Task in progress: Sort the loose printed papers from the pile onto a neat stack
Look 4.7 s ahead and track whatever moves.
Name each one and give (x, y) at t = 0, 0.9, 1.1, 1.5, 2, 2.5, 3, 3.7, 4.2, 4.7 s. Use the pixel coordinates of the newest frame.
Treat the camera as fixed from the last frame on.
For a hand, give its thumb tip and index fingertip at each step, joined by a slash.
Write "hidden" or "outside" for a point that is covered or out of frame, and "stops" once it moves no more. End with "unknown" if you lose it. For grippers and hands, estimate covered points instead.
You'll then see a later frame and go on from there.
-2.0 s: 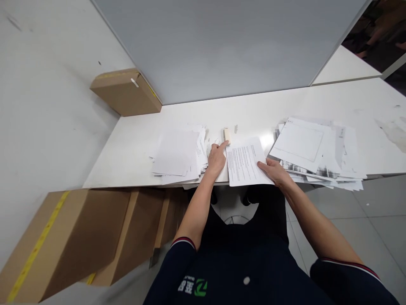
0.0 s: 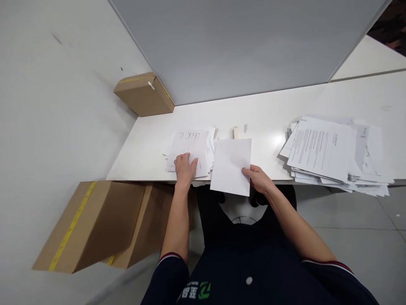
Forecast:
blank white sheet: (231, 166) (236, 169) (241, 168) hidden hidden hidden hidden hidden hidden hidden
printed form sheet: (191, 148) (203, 152) (217, 155) (238, 166) (237, 154) (242, 149) (243, 147) (243, 143) (243, 156) (255, 165)
left hand: (196, 160)/(190, 154) (198, 158)/(199, 162) (223, 166)/(222, 169) (249, 183)/(247, 180) (225, 157)/(224, 151) (226, 156)/(226, 155) (226, 159)/(228, 157) (227, 157)/(220, 151) (231, 163)/(232, 160) (226, 159)/(221, 153)
right hand: (242, 169)/(237, 168) (244, 173)/(239, 172) (244, 169)/(239, 170) (249, 171)/(244, 166) (260, 161)/(253, 154) (258, 157)/(252, 150) (257, 158)/(252, 151) (265, 150)/(260, 148) (262, 153)/(263, 158) (268, 167)/(264, 168)

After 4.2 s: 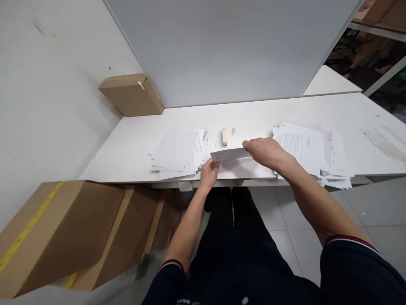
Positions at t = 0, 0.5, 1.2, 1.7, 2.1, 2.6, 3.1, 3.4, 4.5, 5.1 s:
printed form sheet: (231, 155) (241, 163) (244, 162) (242, 161) (287, 149) (298, 147) stops
blank white sheet: (173, 150) (173, 150) (173, 150) (173, 150) (173, 150) (176, 150) (199, 149) (213, 165) (236, 166) hidden
sheet with rectangular border: hidden hidden hidden hidden hidden hidden (174, 148) (174, 148) (209, 162) (233, 172)
left hand: (219, 162)/(220, 159) (214, 156)/(210, 151) (219, 149)/(222, 139) (218, 151)/(224, 142) (193, 162)/(187, 154) (181, 167)/(182, 169) (200, 167)/(200, 169) (201, 171)/(200, 169) (195, 162)/(194, 166) (215, 182)/(213, 190)
right hand: (248, 151)/(248, 155) (253, 162)/(249, 164) (250, 164)/(249, 165) (248, 164)/(247, 164) (295, 157)/(295, 154) (293, 153)/(305, 140) (213, 160)/(211, 165) (227, 162)/(230, 168) (249, 169)/(247, 171) (247, 172)/(246, 173)

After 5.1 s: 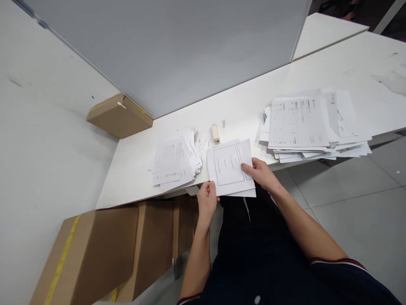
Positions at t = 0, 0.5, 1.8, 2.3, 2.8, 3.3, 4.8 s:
sheet with rectangular border: (232, 167) (215, 155) (220, 147) (219, 152) (217, 153) (243, 164) (302, 123)
left hand: (213, 183)/(215, 190) (194, 161)/(191, 154) (206, 156)/(183, 145) (212, 159)/(212, 158) (214, 160)/(214, 160) (203, 151)/(201, 146) (182, 172)/(169, 164)
right hand: (244, 164)/(244, 166) (240, 152)/(235, 150) (235, 135)/(231, 139) (236, 141)/(228, 144) (229, 144)/(228, 146) (249, 159)/(249, 161) (318, 115)/(327, 103)

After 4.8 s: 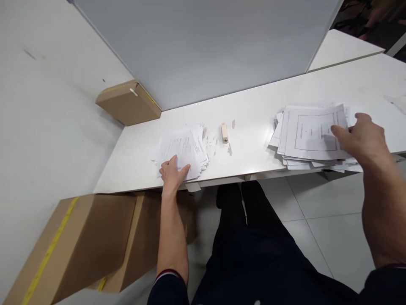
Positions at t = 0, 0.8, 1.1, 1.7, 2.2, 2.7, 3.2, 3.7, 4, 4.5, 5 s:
printed text sheet: (177, 151) (215, 155) (222, 161) (222, 164) hidden hidden hidden hidden hidden hidden hidden
sheet with printed table: hidden (175, 154) (175, 154) (179, 152) (225, 164) (226, 144) (228, 144) (231, 146) (228, 149) (232, 149) (237, 154)
left hand: (187, 166)/(174, 157) (218, 179)/(221, 179) (185, 171)/(178, 161) (181, 166)/(181, 165) (241, 185)/(239, 177) (205, 151)/(202, 141) (208, 146)/(205, 137) (207, 152)/(206, 150) (217, 158)/(214, 152) (218, 157)/(217, 151) (216, 158)/(215, 154)
right hand: (332, 126)/(342, 116) (217, 163)/(215, 166) (228, 169)/(222, 163) (228, 169)/(222, 164) (235, 169)/(231, 163) (244, 152)/(238, 145) (243, 151)/(237, 143) (249, 138)/(249, 142) (248, 135)/(249, 141) (252, 136)/(250, 140) (249, 147)/(252, 150)

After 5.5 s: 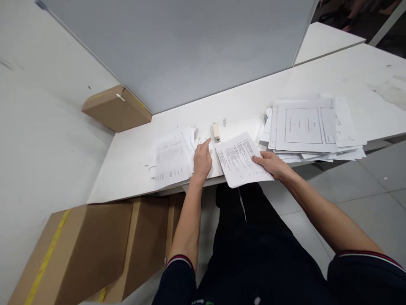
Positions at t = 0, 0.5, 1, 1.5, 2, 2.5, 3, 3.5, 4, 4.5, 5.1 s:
sheet with printed table: (241, 159) (239, 151) (257, 140) (297, 125) (301, 127) stops
faintly printed form papers: (171, 158) (171, 158) (171, 158) (171, 158) (172, 160) (215, 159) (210, 152) (214, 150) (209, 142) (215, 150) (219, 136)
left hand: (209, 148)/(212, 139) (214, 144)/(216, 136) (202, 157)/(201, 146) (187, 178)/(182, 168) (184, 177)/(185, 173) (206, 177)/(198, 165) (206, 155)/(198, 146) (200, 153)/(202, 152) (189, 153)/(182, 144) (201, 152)/(201, 145) (209, 152)/(209, 150)
right hand: (252, 158)/(250, 160) (247, 148)/(245, 150) (270, 142)/(269, 143) (286, 143)/(277, 142) (222, 171)/(219, 174) (235, 157)/(233, 157) (228, 145)/(231, 143) (227, 142)/(230, 141) (229, 131)/(227, 133) (235, 143)/(231, 139) (234, 143)/(229, 140)

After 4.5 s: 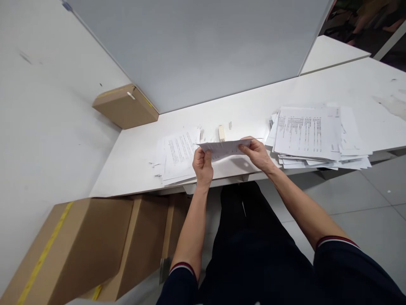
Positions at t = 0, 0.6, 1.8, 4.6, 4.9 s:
faintly printed form papers: (224, 150) (227, 137) (243, 157) (302, 136) (302, 136)
sheet with dense paragraphs: (179, 152) (179, 152) (179, 152) (196, 159) (202, 159)
left hand: (208, 152)/(208, 145) (215, 153)/(215, 151) (221, 148)/(221, 138) (178, 182)/(184, 189) (194, 184)/(204, 188)
right hand: (241, 146)/(238, 141) (240, 145)/(235, 142) (253, 156)/(251, 156) (221, 160)/(222, 160) (225, 163)/(231, 167)

